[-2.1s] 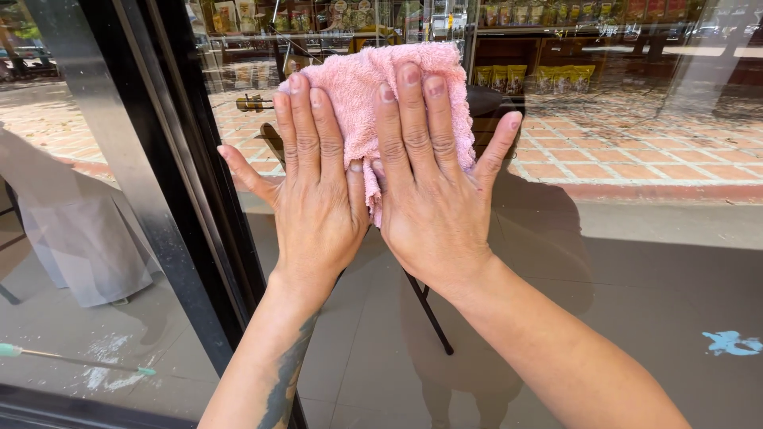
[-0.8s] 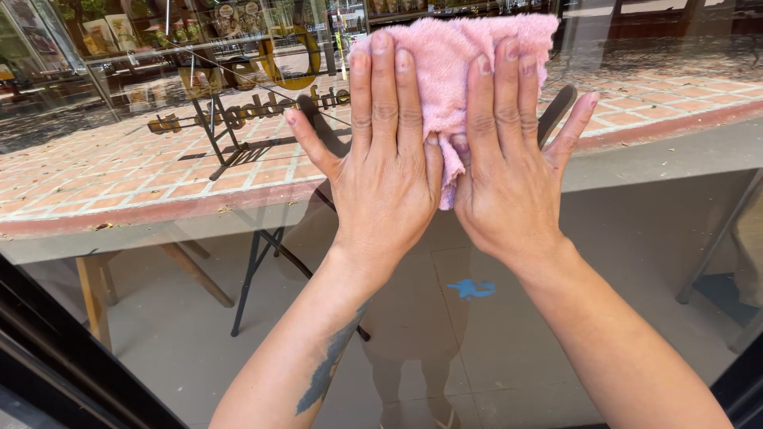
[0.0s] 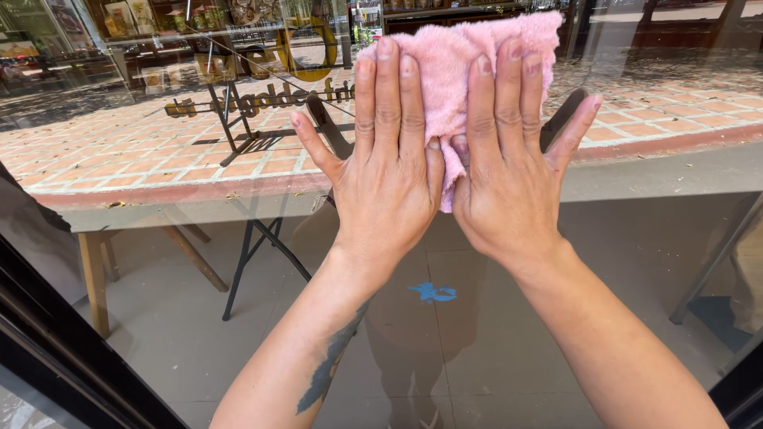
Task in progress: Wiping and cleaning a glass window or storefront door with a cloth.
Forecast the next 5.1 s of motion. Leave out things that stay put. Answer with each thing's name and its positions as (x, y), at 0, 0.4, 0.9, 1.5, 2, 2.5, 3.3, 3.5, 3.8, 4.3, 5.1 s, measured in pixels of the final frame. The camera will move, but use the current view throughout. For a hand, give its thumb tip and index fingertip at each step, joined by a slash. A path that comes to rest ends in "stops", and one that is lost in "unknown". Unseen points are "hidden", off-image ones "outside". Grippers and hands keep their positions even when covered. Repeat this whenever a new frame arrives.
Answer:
pink cloth: (451, 86) (468, 87) (506, 71) (562, 69) (627, 53) (737, 40) outside outside outside (656, 70) (667, 69)
left hand: (432, 134)/(407, 61) (449, 142)/(423, 69) (486, 119)/(460, 46) (537, 115)/(520, 42) (605, 105)/(589, 30) (703, 86)/(708, 9) outside outside outside (623, 119)/(627, 45) (643, 115)/(639, 42)
right hand: (461, 139)/(483, 64) (469, 141)/(503, 68) (503, 125)/(542, 50) (555, 120)/(598, 48) (615, 107)/(672, 34) (720, 99)/outside outside outside outside (626, 127)/(697, 54) (647, 124)/(709, 53)

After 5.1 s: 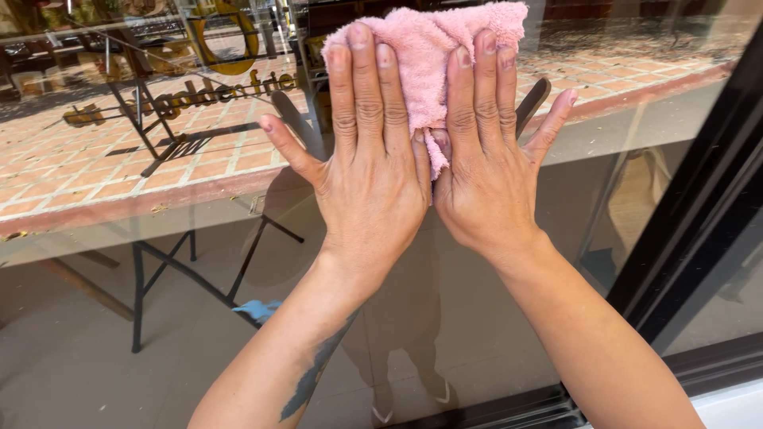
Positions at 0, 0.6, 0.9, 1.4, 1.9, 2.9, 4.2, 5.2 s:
pink cloth: (426, 74) (651, 44) (708, 66) outside (748, 38) (445, 99) (534, 89) (322, 164)
left hand: (420, 121)/(384, 49) (617, 88)/(629, 7) (679, 112)/(694, 35) (723, 54)/outside (707, 83)/outside (430, 143)/(410, 79) (523, 126)/(499, 55) (322, 203)/(273, 144)
right hand: (429, 128)/(457, 57) (631, 100)/(693, 30) (665, 123)/(746, 57) (738, 58)/outside (700, 103)/outside (436, 155)/(480, 78) (532, 143)/(577, 74) (333, 213)/(346, 151)

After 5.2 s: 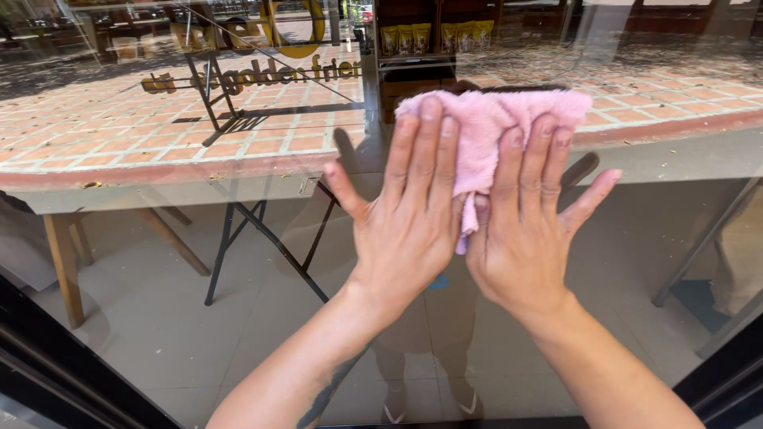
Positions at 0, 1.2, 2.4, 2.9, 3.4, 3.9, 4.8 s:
pink cloth: (482, 143) (330, 131) (256, 163) (315, 121) (326, 183) (247, 141) (269, 196)
left hand: (468, 182)/(447, 117) (331, 172)/(279, 108) (268, 193)/(201, 138) (320, 156)/(258, 95) (330, 213)/(280, 156) (263, 181)/(186, 123) (274, 223)/(218, 175)
right hand: (475, 193)/(512, 132) (341, 178)/(358, 113) (277, 216)/(279, 156) (328, 162)/(342, 103) (343, 231)/(348, 173) (267, 193)/(273, 126) (295, 233)/(284, 186)

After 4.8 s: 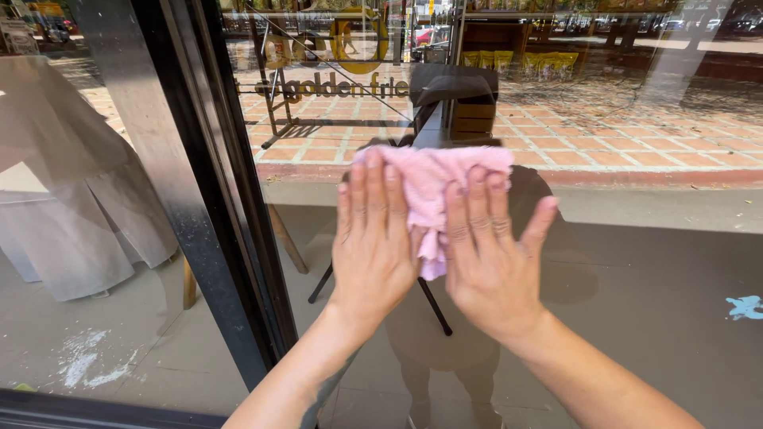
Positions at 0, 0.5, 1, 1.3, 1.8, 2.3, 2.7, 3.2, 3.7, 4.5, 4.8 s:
pink cloth: (429, 193) (365, 145) (446, 176) (416, 88) (515, 157) (474, 131) (600, 104) (553, 164) (592, 75) (648, 79) (625, 170)
left hand: (425, 220)/(389, 168) (363, 181)/(314, 130) (441, 210)/(406, 152) (407, 128)/(354, 71) (505, 194)/(474, 131) (466, 169)/(428, 111) (586, 140)/(564, 69) (546, 195)/(518, 134) (579, 114)/(548, 45) (628, 118)/(598, 50) (619, 198)/(597, 141)
right hand: (441, 232)/(453, 184) (381, 192)/(390, 134) (459, 217)/(477, 161) (420, 136)/(448, 74) (514, 202)/(552, 147) (477, 181)/(507, 120) (584, 157)/(642, 94) (547, 210)/(590, 156) (567, 128)/(637, 64) (632, 134)/(699, 69) (612, 214)/(666, 165)

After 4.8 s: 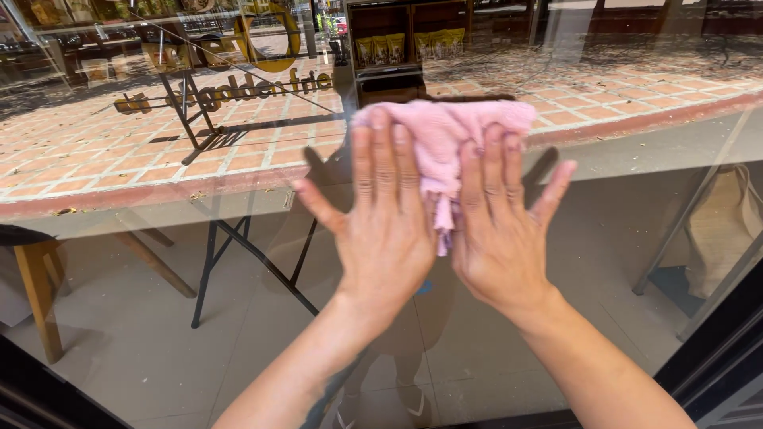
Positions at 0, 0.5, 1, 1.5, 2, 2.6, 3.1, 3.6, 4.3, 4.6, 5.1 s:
pink cloth: (439, 153) (430, 72) (479, 139) (450, 172) (525, 54) (579, 75) (539, 168) (600, 35) (641, 22) (654, 126) (647, 42)
left hand: (443, 181)/(398, 128) (425, 111)/(376, 45) (469, 172)/(440, 109) (452, 203)/(413, 150) (517, 93)/(478, 24) (574, 110)/(545, 37) (534, 198)/(513, 147) (588, 74)/(562, 6) (634, 58)/outside (637, 164)/(638, 98) (629, 83)/(621, 3)
right hand: (444, 197)/(470, 144) (433, 131)/(464, 61) (475, 187)/(509, 130) (457, 213)/(480, 158) (521, 115)/(566, 41) (564, 142)/(610, 68) (536, 215)/(573, 161) (583, 90)/(648, 16) (627, 71)/outside (635, 179)/(685, 115) (623, 102)/(682, 24)

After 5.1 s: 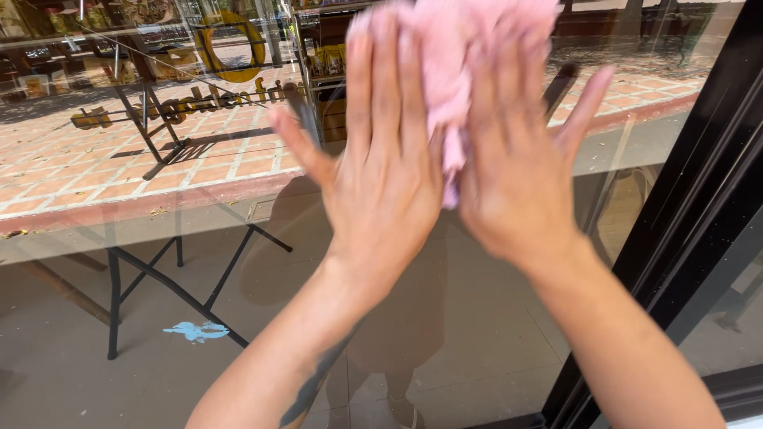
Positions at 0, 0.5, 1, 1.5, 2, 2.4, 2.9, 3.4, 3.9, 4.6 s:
pink cloth: (451, 69) (555, 45) (616, 150) (629, 92) (683, 66) (446, 90) (185, 145) (153, 234) (193, 308) (209, 368)
left hand: (441, 110)/(404, 33) (542, 81)/outside (592, 188)/(602, 119) (596, 136)/(612, 55) (659, 114)/(665, 26) (425, 127)/(397, 52) (192, 181)/(118, 126) (166, 261)/(102, 219) (200, 331)/(145, 295) (215, 384)/(168, 354)
right hand: (455, 126)/(481, 51) (548, 103)/(588, 19) (595, 201)/(636, 144) (609, 162)/(659, 88) (642, 128)/(703, 66) (438, 146)/(472, 75) (211, 195)/(206, 129) (178, 274)/(156, 223) (220, 336)/(198, 297) (227, 396)/(210, 364)

